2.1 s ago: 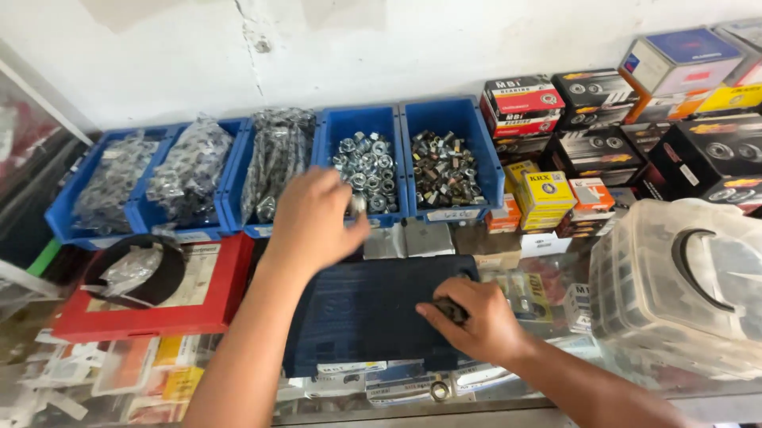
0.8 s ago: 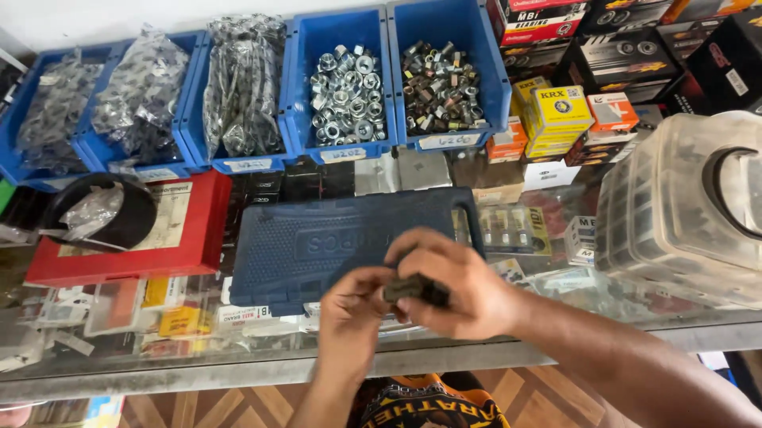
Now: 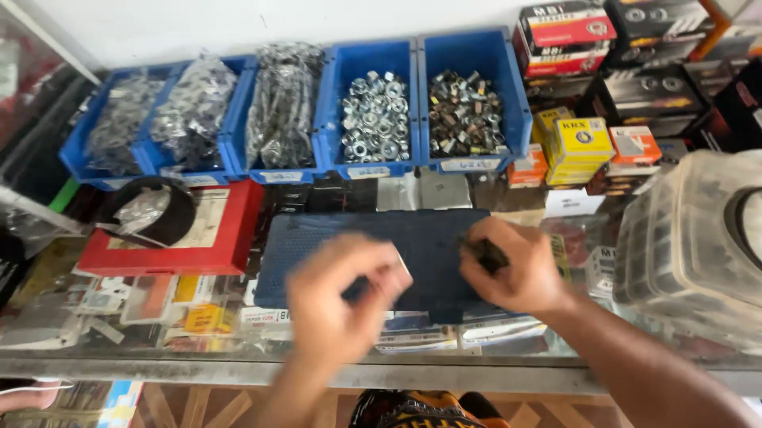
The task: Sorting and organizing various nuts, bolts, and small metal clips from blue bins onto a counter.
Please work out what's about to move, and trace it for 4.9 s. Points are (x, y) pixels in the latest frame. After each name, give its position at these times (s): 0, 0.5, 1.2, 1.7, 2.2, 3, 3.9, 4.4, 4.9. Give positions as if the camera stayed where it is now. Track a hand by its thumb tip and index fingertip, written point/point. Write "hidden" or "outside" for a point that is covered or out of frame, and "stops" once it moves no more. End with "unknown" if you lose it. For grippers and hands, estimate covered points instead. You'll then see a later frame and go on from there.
dark blue plastic tool case: (379, 263) (389, 265) (356, 303) (195, 343) (116, 323) (110, 308) (195, 278) stops
dark metal bracket: (485, 254) (497, 225) (484, 260) (334, 297) (240, 309) (388, 193) (510, 311) stops
left hand: (404, 273)/(402, 262) (390, 256)/(371, 197) (357, 358)/(347, 264) (205, 403)/(184, 304) (124, 387)/(88, 304) (197, 331)/(182, 299) (365, 219)/(377, 197) (474, 68)/(472, 60) (481, 118)/(476, 83)
right hand: (468, 257)/(474, 244) (474, 226)/(498, 192) (453, 278)/(462, 229) (323, 327)/(310, 263) (248, 326)/(221, 292) (379, 230)/(374, 210) (529, 336)/(517, 321) (527, 333)/(522, 313) (511, 326)/(517, 315)

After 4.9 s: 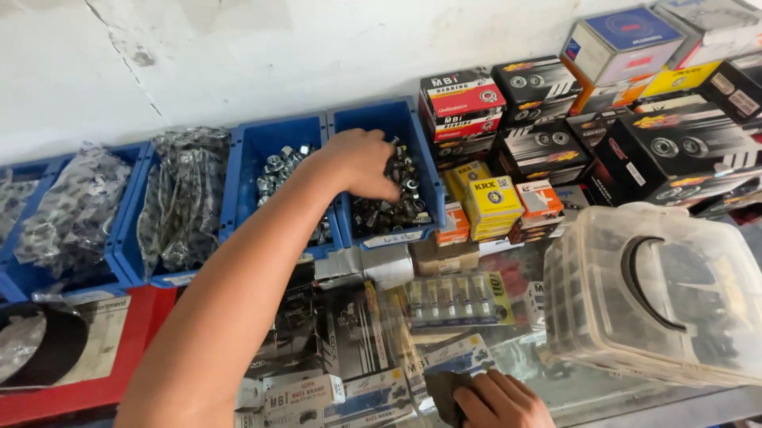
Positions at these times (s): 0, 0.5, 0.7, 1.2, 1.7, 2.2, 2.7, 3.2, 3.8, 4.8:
dark metal bracket: (450, 395) (448, 396) (446, 396) (446, 398) (446, 399) (465, 390) (499, 370) (527, 380) (517, 375) (497, 377)
handful of hex adapter bolts: hidden hidden hidden (398, 173) (392, 146) (414, 277) (455, 361) (438, 358) stops
left hand: (390, 197)/(380, 161) (387, 233)/(405, 151) (393, 218)/(397, 156) (384, 193)/(390, 165) (386, 161)/(386, 152) (432, 299)/(437, 277) (454, 378)/(466, 355) (406, 270)/(409, 274) (392, 154)/(391, 135) (419, 226)/(402, 159)
right hand: (455, 410)/(459, 394) (461, 404)/(458, 399) (459, 403)/(458, 400) (461, 405)/(459, 400) (463, 416)/(458, 399) (502, 406)/(477, 386) (525, 387)/(504, 352) (558, 394)/(552, 358) (549, 390)/(535, 361) (518, 391)/(506, 368)

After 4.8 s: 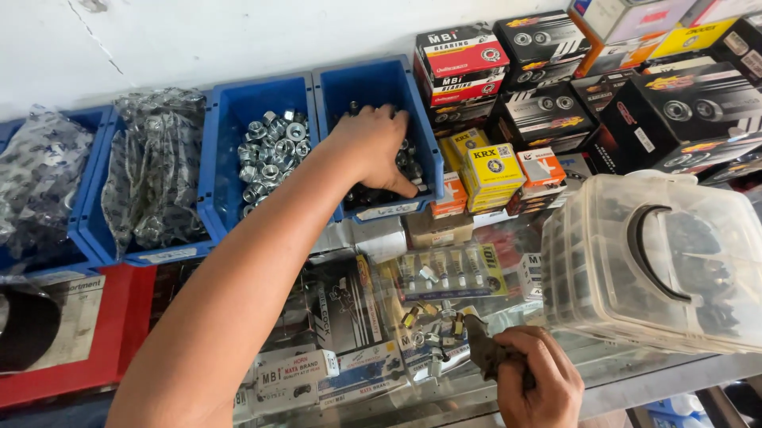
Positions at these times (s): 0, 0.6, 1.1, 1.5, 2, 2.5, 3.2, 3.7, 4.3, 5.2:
handful of hex adapter bolts: hidden (399, 146) (393, 137) (371, 63) (387, 193) (409, 311) (418, 313) stops
left hand: (412, 197)/(394, 125) (416, 186)/(392, 125) (392, 135)/(392, 135) (379, 76)/(382, 58) (413, 208)/(418, 192) (420, 319)/(429, 304) (389, 280)/(391, 274) (363, 216)/(390, 116) (359, 209)/(392, 115) (390, 194)/(392, 109)

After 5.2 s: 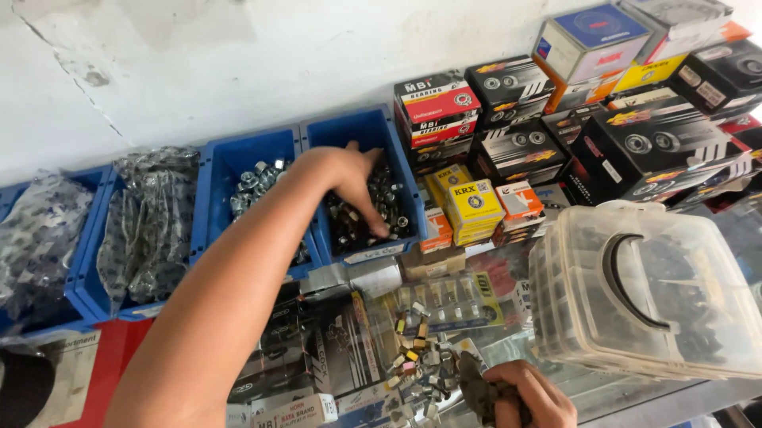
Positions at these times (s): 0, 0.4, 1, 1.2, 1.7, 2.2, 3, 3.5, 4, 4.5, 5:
handful of hex adapter bolts: hidden hidden (374, 205) (374, 215) (377, 203) (361, 171) (398, 373) (400, 382) stops
left hand: (379, 236)/(378, 154) (392, 240)/(379, 159) (389, 227)/(367, 201) (388, 222)/(382, 189) (379, 215)/(372, 200) (383, 186)/(367, 175) (414, 391)/(411, 355) (389, 329)/(384, 310) (354, 181)/(350, 178) (365, 180)/(351, 183) (363, 251)/(363, 181)
right hand: (506, 403)/(489, 382) (504, 406)/(488, 382) (507, 406)/(489, 382) (509, 407)/(488, 383) (504, 403)/(485, 382) (511, 405)/(490, 381) (507, 409)/(486, 385) (510, 411)/(487, 389) (510, 412)/(488, 388) (501, 419)/(484, 394) (500, 420)/(480, 395)

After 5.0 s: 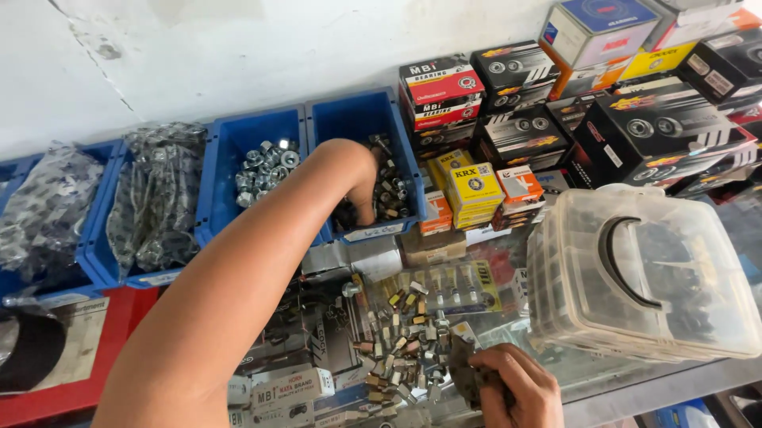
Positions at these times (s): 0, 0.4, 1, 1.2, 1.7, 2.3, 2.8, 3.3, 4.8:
handful of hex adapter bolts: hidden hidden (376, 176) (374, 146) (327, 202) (376, 318) (382, 326) stops
left hand: (364, 229)/(366, 162) (362, 228)/(374, 153) (368, 182)/(363, 174) (361, 152)/(366, 160) (340, 187)/(352, 181) (387, 330)/(399, 321) (354, 281)/(360, 270) (371, 141)/(374, 141) (404, 208)/(384, 151)

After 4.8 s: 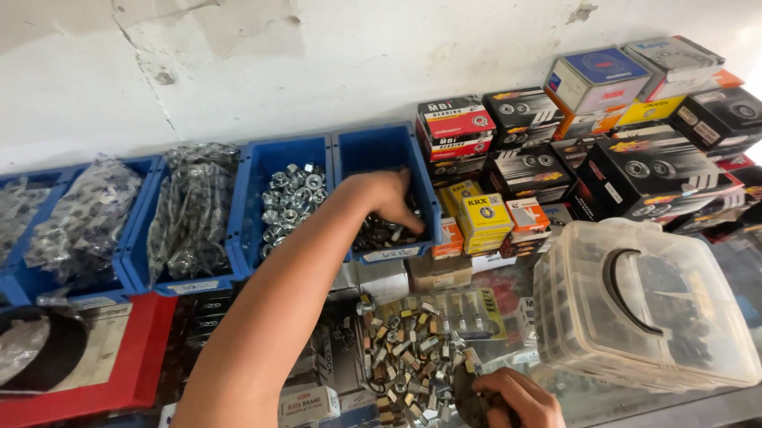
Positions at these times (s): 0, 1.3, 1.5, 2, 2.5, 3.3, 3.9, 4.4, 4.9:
dark metal bracket: (473, 397) (471, 397) (471, 399) (472, 400) (464, 409) (457, 404) (466, 403) stops
handful of hex adapter bolts: hidden (390, 209) (390, 210) (378, 165) (356, 342) (359, 361) (358, 368) stops
left hand: (417, 234)/(399, 181) (401, 220)/(400, 194) (402, 208)/(401, 198) (382, 152)/(386, 141) (359, 352)/(367, 322) (351, 363)/(351, 331) (380, 195)/(380, 182) (389, 225)/(376, 212) (397, 242)/(389, 195)
right hand: (498, 413)/(479, 393) (495, 414)/(476, 393) (496, 413)/(476, 392) (496, 414)/(476, 390) (486, 424)/(463, 400) (470, 420)/(457, 399) (481, 419)/(469, 396) stops

